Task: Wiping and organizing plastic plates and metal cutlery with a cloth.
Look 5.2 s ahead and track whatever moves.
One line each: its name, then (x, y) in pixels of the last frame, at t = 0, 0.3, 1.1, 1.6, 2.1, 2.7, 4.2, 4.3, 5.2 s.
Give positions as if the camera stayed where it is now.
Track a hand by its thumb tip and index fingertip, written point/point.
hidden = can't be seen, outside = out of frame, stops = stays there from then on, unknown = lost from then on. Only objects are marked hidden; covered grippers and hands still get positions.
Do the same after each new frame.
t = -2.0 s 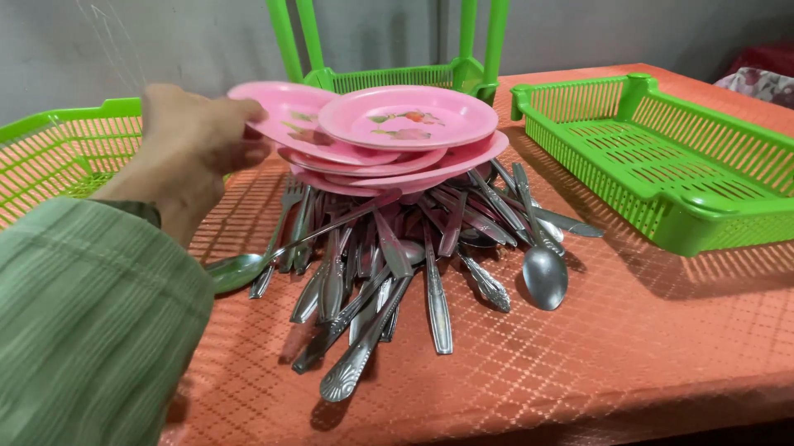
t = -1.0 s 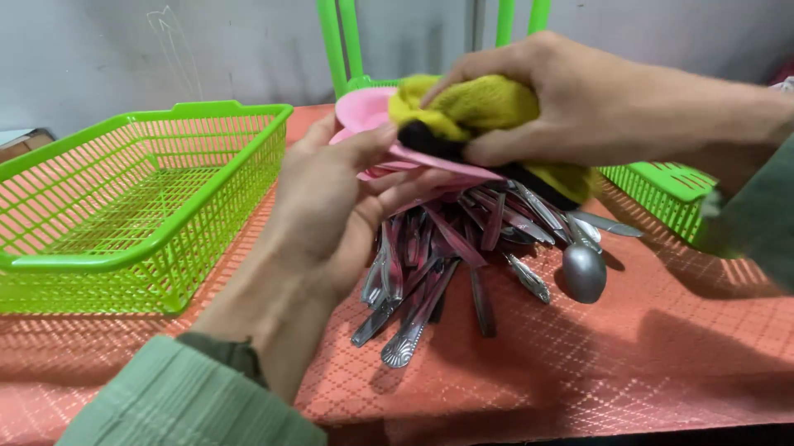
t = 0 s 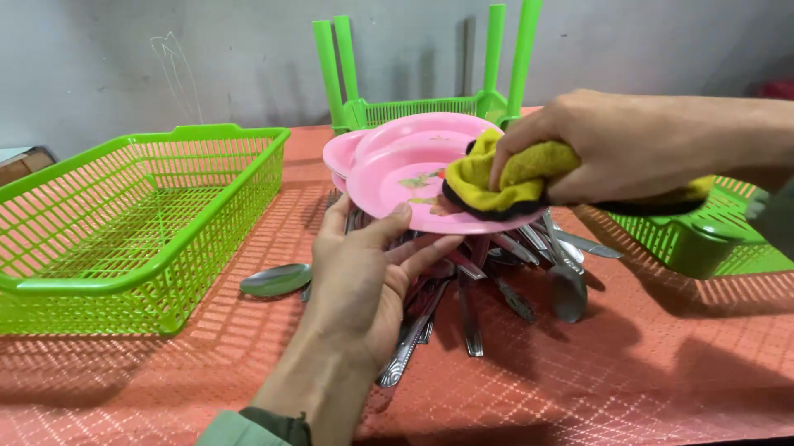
yellow and black cloth: (509, 177) (493, 214) (568, 178) (601, 208) (435, 200) (431, 208) (650, 283) (655, 291) (625, 212)
pink plastic plate with flower print: (440, 188) (429, 192) (453, 94) (441, 175) (427, 231) (436, 243) (436, 122) stops
pink plastic plate with flower print: hidden hidden hidden hidden hidden hidden (391, 181) (391, 181) (317, 102)
left hand: (406, 203)/(397, 171) (400, 191)/(434, 170) (342, 95)/(405, 108) (333, 166)/(347, 172) (402, 192)/(415, 185) (378, 208)/(402, 205) (346, 157)/(331, 160) (342, 159)/(325, 162) (270, 106)/(257, 120)
right hand: (540, 196)/(483, 176) (527, 254)/(475, 213) (509, 170)/(511, 147) (533, 148)/(528, 169) (439, 230)/(400, 174) (466, 242)/(407, 207) (611, 251)/(580, 222) (605, 260)/(578, 229) (621, 156)/(601, 159)

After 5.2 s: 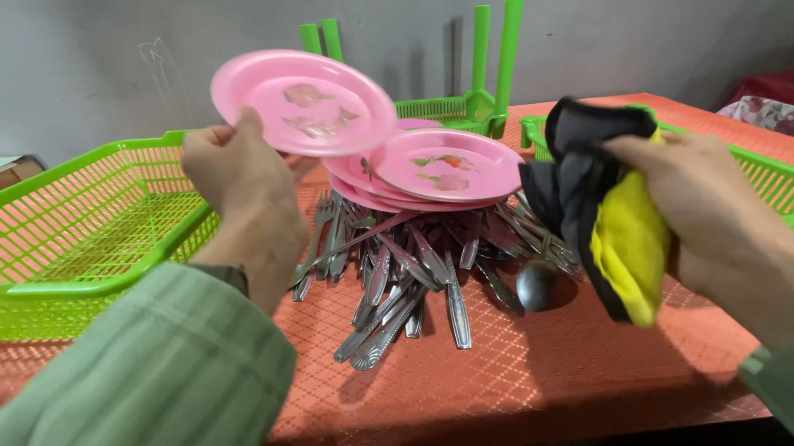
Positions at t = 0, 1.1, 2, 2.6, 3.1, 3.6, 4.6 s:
yellow and black cloth: (605, 204) (500, 197) (489, 192) (610, 232) (600, 198) (501, 234) (583, 221)
pink plastic plate with flower print: (304, 104) (433, 216) (420, 190) (505, 160) (447, 216) (426, 205) (463, 235)
left hand: (256, 108)/(244, 123) (332, 183)/(365, 190) (389, 172)/(430, 166) (377, 149)/(395, 176) (360, 203)/(369, 209) (357, 195)/(375, 193) (353, 180)/(372, 188)
right hand: (600, 150)/(582, 154) (497, 208)/(451, 205) (533, 253)/(479, 196) (594, 205)/(579, 206) (567, 175)/(583, 163) (498, 255)/(470, 220) (560, 194)/(535, 167)

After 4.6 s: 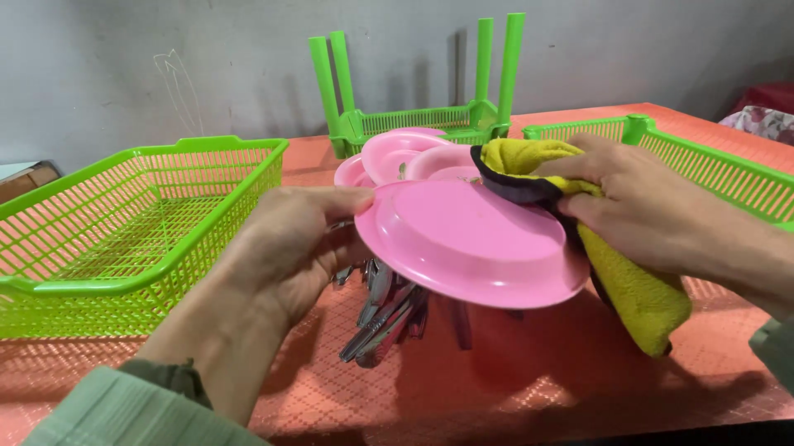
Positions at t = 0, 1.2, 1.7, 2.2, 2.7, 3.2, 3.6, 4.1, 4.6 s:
yellow and black cloth: (589, 229) (609, 258) (606, 248) (614, 212) (602, 215) (567, 253) (518, 168) (487, 207) (571, 170)
pink plastic plate with flower print: (471, 242) (408, 115) stops
pink plastic plate with flower print: (447, 166) (473, 188) (402, 164) (446, 199) (430, 189) (453, 183) (471, 204) (394, 172) (454, 87)
left hand: (366, 188)/(383, 195) (419, 165)/(405, 165) (338, 150)/(334, 160) (373, 159)/(348, 152) (358, 164)/(350, 166) (397, 156)/(412, 155) (401, 174)/(419, 171) (385, 165)/(419, 158) (347, 99)/(369, 111)
right hand: (567, 203)/(542, 176) (577, 228)/(580, 197) (584, 197)/(572, 188) (602, 155)/(590, 151) (587, 166)/(574, 164) (528, 210)/(498, 202) (538, 195)/(505, 165) (518, 238)/(472, 200) (555, 118)/(547, 116)

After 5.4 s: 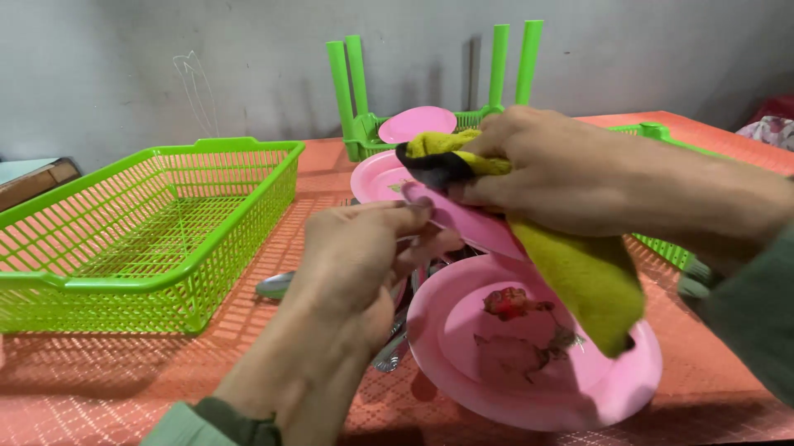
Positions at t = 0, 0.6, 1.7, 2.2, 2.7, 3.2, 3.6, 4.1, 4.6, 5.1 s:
yellow and black cloth: (552, 242) (553, 203) (626, 249) (622, 256) (617, 245) (585, 151) (583, 239) (578, 226) (588, 247) (543, 226)
pink plastic plate with flower print: (478, 223) (518, 223) (446, 147) (464, 134) stops
pink plastic plate with flower print: (533, 341) (533, 341) (533, 341) (533, 341) (514, 330) (484, 219) (472, 213) (480, 223) (464, 184) (434, 200)
left hand: (419, 205)/(429, 208) (425, 200)/(438, 195) (366, 152)/(379, 150) (469, 172)/(448, 182) (439, 274)/(430, 261) (412, 182)/(430, 190) (408, 175)/(424, 176) (403, 179)/(421, 180) (430, 193)/(443, 182) (390, 160)/(439, 148)
right hand: (461, 194)/(481, 193) (444, 177)/(476, 183) (564, 201)/(591, 189) (561, 208)/(584, 192) (563, 199)/(588, 193) (552, 98)/(557, 109) (528, 226)/(515, 210) (555, 207)/(525, 203) (545, 219)/(516, 203) (512, 244)/(492, 212)

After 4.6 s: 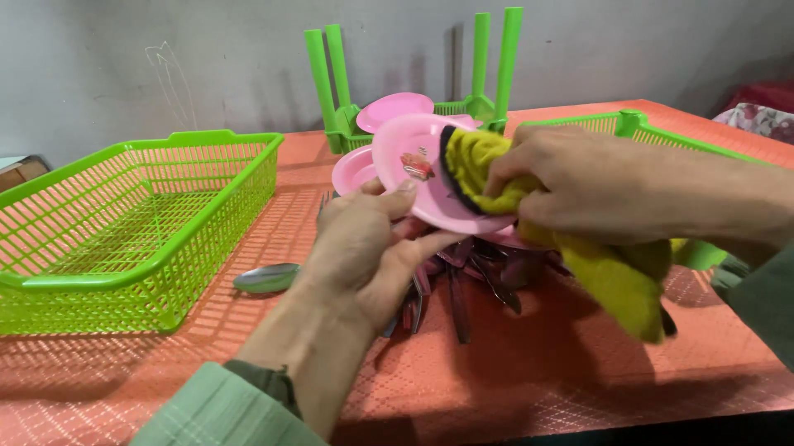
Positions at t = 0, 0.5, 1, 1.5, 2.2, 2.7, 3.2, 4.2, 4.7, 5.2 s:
yellow and black cloth: (571, 235) (526, 215) (584, 192) (594, 184) (600, 231) (555, 214) (511, 261) (629, 271) (613, 224) (614, 230)
pink plastic plate with flower print: (444, 173) (413, 190) (450, 135) (463, 221) (464, 199) (485, 211) (455, 162) (444, 118) stops
pink plastic plate with flower print: (515, 238) (515, 238) (515, 238) hidden hidden hidden hidden (488, 205) (455, 192) (406, 200)
left hand: (411, 184)/(425, 173) (369, 151)/(419, 138) (338, 119)/(366, 134) (364, 191)/(380, 213) (367, 187)/(389, 194) (411, 199)/(431, 200) (398, 179)/(416, 179) (431, 188)/(425, 183) (381, 187)/(383, 194) (338, 193)/(336, 202)
right hand: (528, 208)/(499, 192) (495, 234)/(475, 202) (533, 119)/(539, 131) (534, 142)/(552, 139) (556, 175)/(542, 170) (471, 160)/(469, 149) (460, 216)/(451, 191) (567, 225)/(567, 215) (589, 161)/(578, 160) (586, 164)/(572, 161)

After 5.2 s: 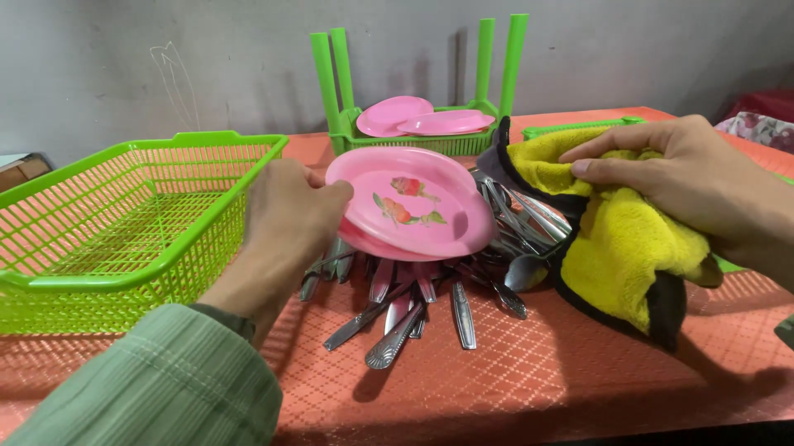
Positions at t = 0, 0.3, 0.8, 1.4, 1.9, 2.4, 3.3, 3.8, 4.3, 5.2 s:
yellow and black cloth: (614, 235) (577, 243) (576, 250) (522, 205) (575, 257) (573, 261) (634, 268) (561, 303) (473, 255) (536, 244)
pink plastic plate with flower print: (409, 202) (456, 206) (485, 235) (484, 225) (442, 197) (439, 190) (462, 216) (440, 236) (422, 249) (485, 251)
left hand: (340, 194)/(338, 203) (407, 191)/(417, 183) (414, 206)/(444, 195) (405, 199)/(437, 190) (418, 223)/(401, 188) (433, 147)/(510, 149) (355, 206)/(368, 209) (365, 220)/(375, 212) (370, 234)/(382, 217) (400, 228)/(416, 214)
right hand: (588, 169)/(573, 166) (517, 197)/(504, 187) (522, 216)/(487, 166) (523, 212)/(476, 189) (538, 243)/(481, 207) (502, 238)/(490, 201) (556, 181)/(561, 179) (469, 222)/(466, 209) (448, 264)/(412, 238) (441, 191)/(431, 193)

